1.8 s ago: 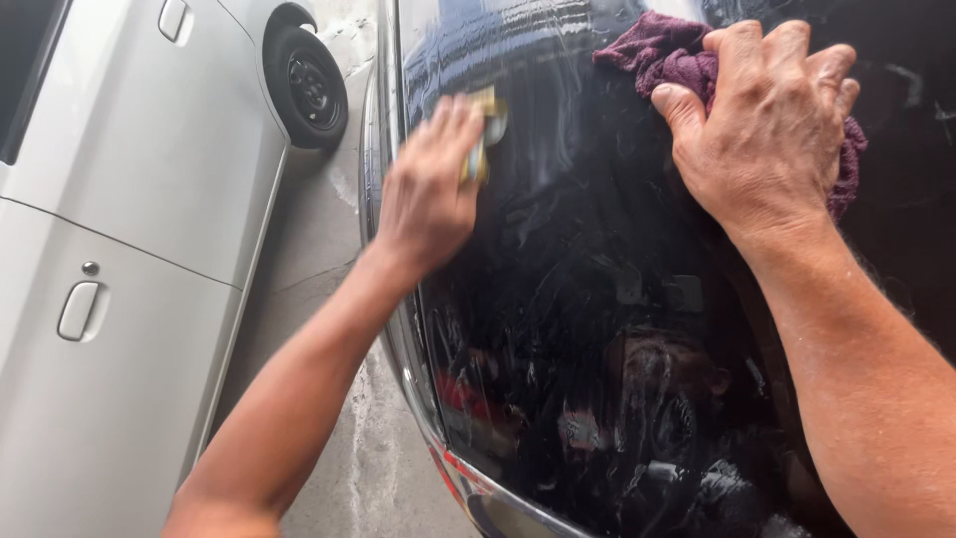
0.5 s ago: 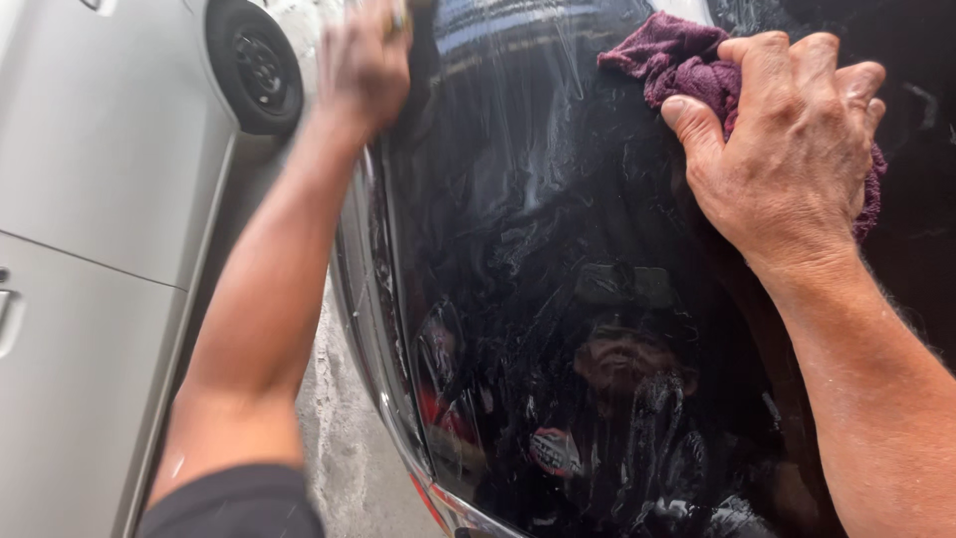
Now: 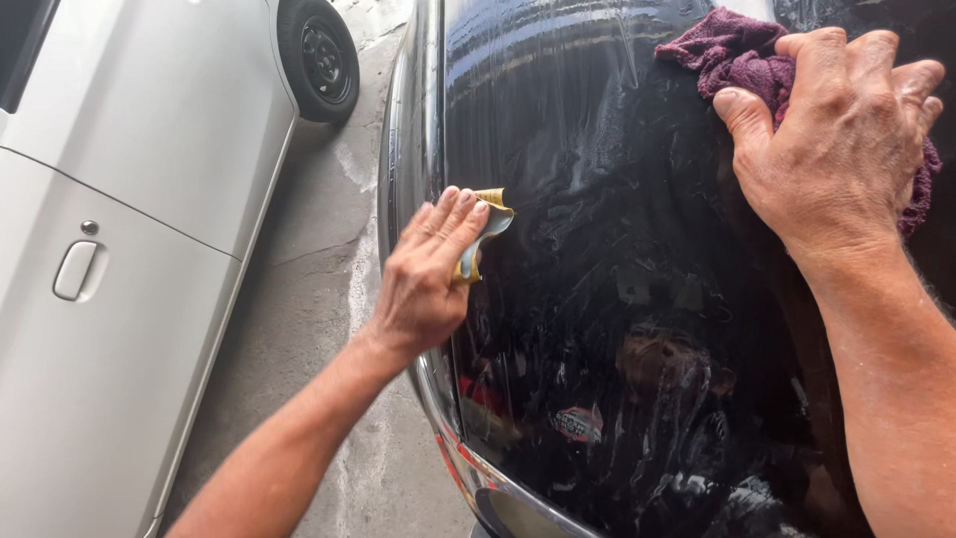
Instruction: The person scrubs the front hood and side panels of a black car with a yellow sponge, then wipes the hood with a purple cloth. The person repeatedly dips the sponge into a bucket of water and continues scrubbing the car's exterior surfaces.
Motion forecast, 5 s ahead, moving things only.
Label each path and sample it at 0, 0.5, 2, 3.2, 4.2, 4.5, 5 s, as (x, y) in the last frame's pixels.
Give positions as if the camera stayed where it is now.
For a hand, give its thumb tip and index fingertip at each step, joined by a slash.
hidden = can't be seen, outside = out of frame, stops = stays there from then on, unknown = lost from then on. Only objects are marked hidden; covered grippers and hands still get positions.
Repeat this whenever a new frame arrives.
yellow and grey sponge pad: (482, 232) outside (446, 393) (694, 241) outside (692, 86) outside
left hand: (466, 227)/(481, 177) (535, 23)/outside (442, 384)/(465, 369) (647, 120)/(675, 72) outside outside outside
right hand: (723, 102)/(794, 62) (759, 93)/(830, 54) (460, 425)/(474, 381) (672, 268)/(718, 205) (599, 7)/outside (645, 118)/(705, 56) (641, 13)/outside

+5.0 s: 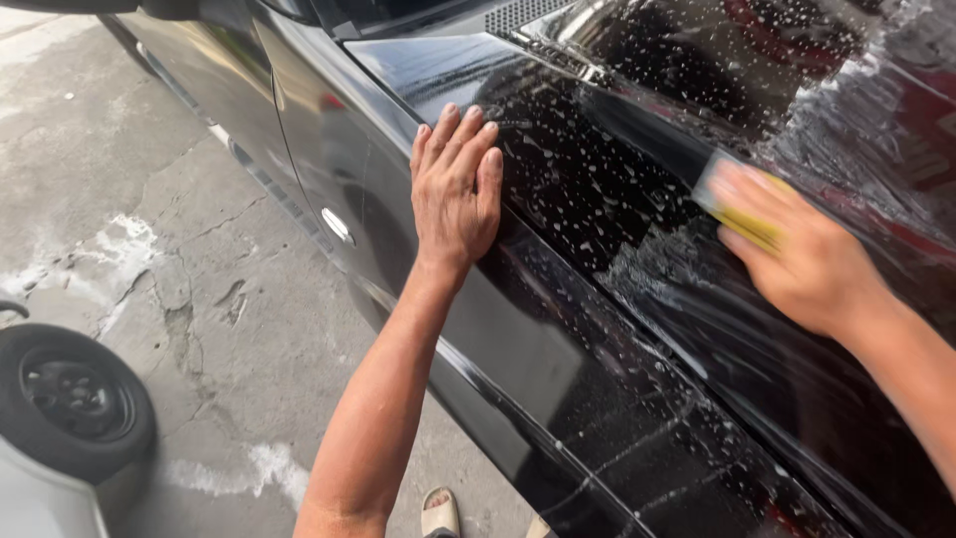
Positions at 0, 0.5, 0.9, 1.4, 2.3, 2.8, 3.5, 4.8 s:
yellow and grey sponge pad: (738, 202) (593, 116) (693, 171) (853, 276) (496, 66) (494, 68) (630, 144) (814, 217)
left hand: (494, 150)/(492, 125) (492, 154)/(492, 131) (489, 162)/(491, 138) (487, 162)/(489, 139) (496, 165)/(496, 140) (500, 163)/(497, 137) (503, 160)/(498, 135) (472, 165)/(480, 145)
right hand: (729, 239)/(721, 195) (589, 155)/(586, 116) (676, 208)/(681, 148) (823, 302)/(821, 246) (494, 96)/(491, 54) (485, 93)/(484, 76) (611, 192)/(591, 160) (799, 234)/(795, 191)

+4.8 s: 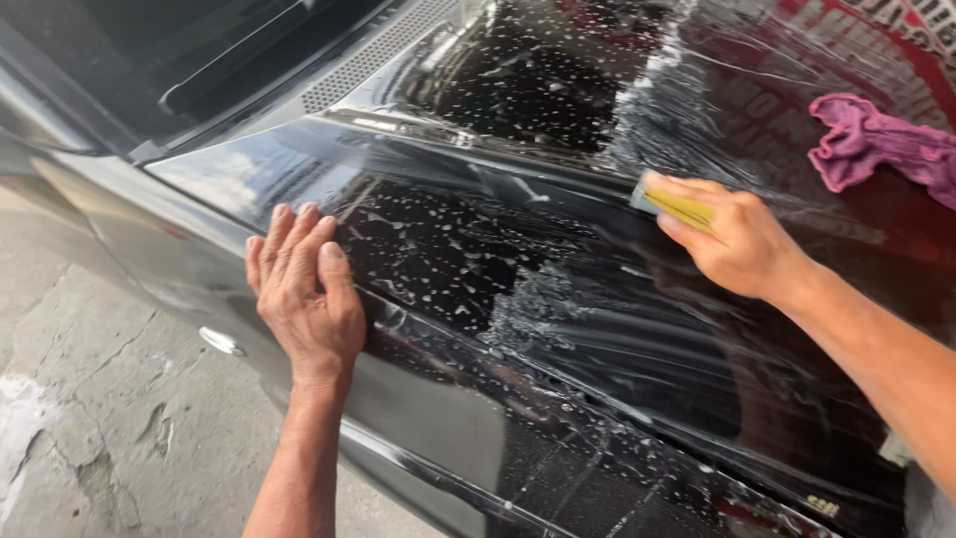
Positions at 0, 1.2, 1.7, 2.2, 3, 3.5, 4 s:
yellow and grey sponge pad: (669, 200) (683, 192) (479, 136) (396, 121) (416, 86) (470, 87) (490, 152)
left hand: (325, 247)/(330, 221) (335, 240)/(333, 214) stops
right hand: (662, 220)/(647, 180) (674, 211)/(660, 169) (481, 159)/(461, 120) (403, 149)/(391, 121) (421, 86)/(444, 108) (503, 32)/(450, 51) (484, 179)/(468, 140)

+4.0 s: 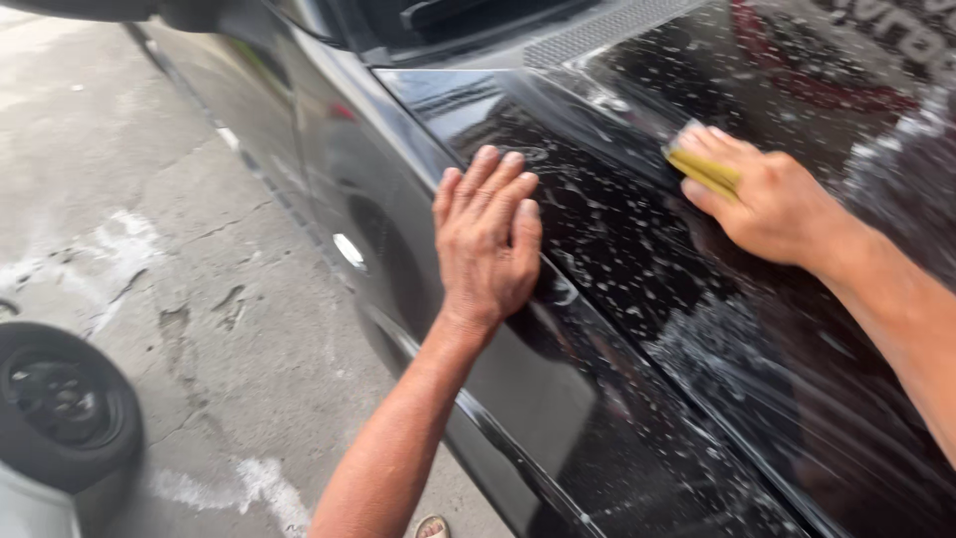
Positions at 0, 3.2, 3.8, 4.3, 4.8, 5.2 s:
yellow and grey sponge pad: (699, 161) (751, 162) (667, 126) (780, 191) (790, 198) (580, 82)
right hand: (680, 187)/(678, 142) (759, 196)/(757, 179) (662, 149)/(662, 116) (767, 220)/(755, 185) (771, 220)/(765, 177) (567, 114)/(559, 83)

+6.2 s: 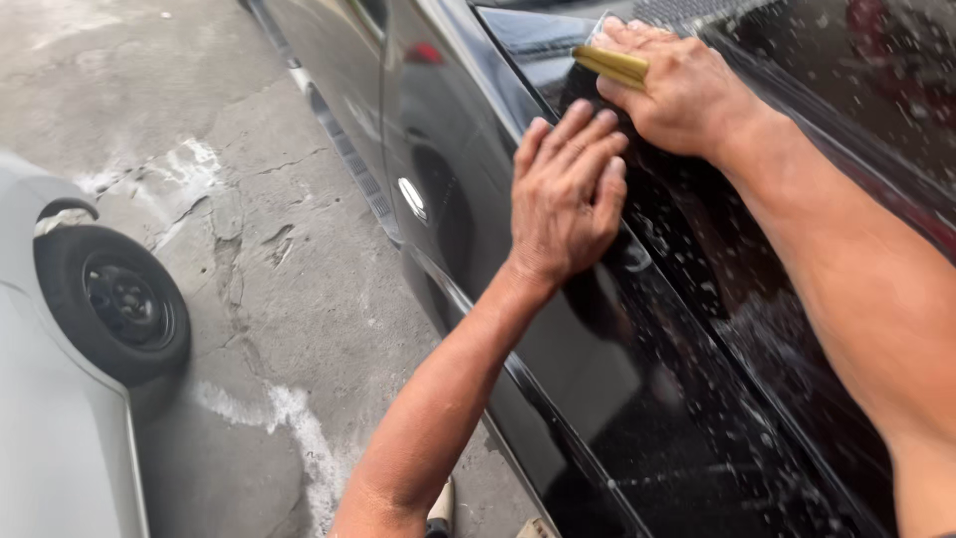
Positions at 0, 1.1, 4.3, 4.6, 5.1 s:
yellow and grey sponge pad: (608, 55) (946, 382) (732, 301) (832, 399) outside
left hand: (614, 164)/(619, 139) (592, 159)/(602, 141) unknown
right hand: (602, 92)/(592, 47) (905, 430)/(919, 387) (729, 379)/(719, 327) (802, 443)/(808, 373) outside

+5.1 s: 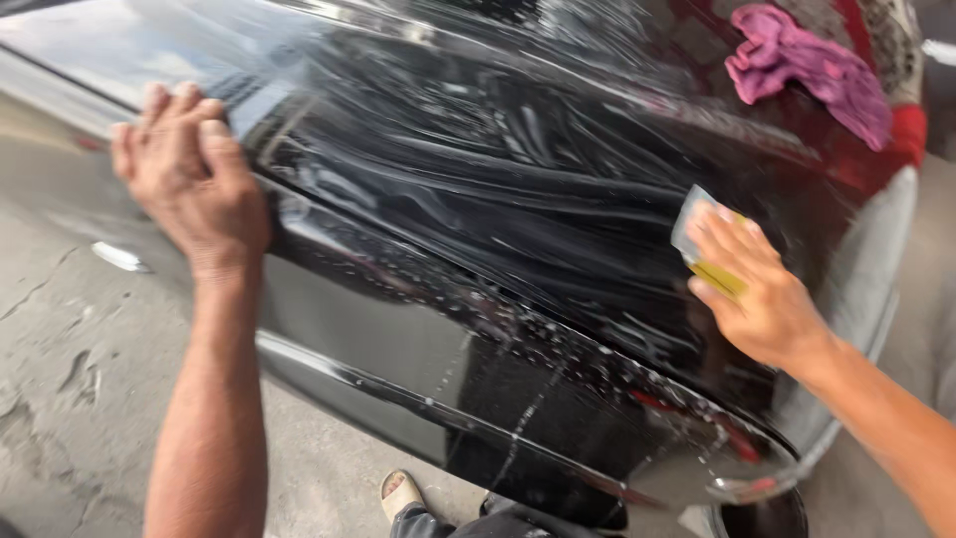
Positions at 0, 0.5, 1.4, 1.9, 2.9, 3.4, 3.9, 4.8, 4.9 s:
yellow and grey sponge pad: (708, 242) (453, 128) (517, 117) (325, 83) (351, 77) (410, 90) (321, 68) (291, 36) (190, 2)
left hand: (211, 130)/(222, 103) (209, 124)/(220, 103) (221, 123)/(222, 101) (228, 121)/(224, 98) (226, 119)/(224, 99) (229, 128)/(234, 109) stops
right hand: (666, 273)/(663, 213) (466, 171)/(452, 122) (520, 152)/(492, 111) (331, 108)/(290, 69) (330, 99)/(289, 46) (390, 125)/(362, 77) (322, 105)/(297, 51) (303, 69)/(278, 25) (217, 42)/outside

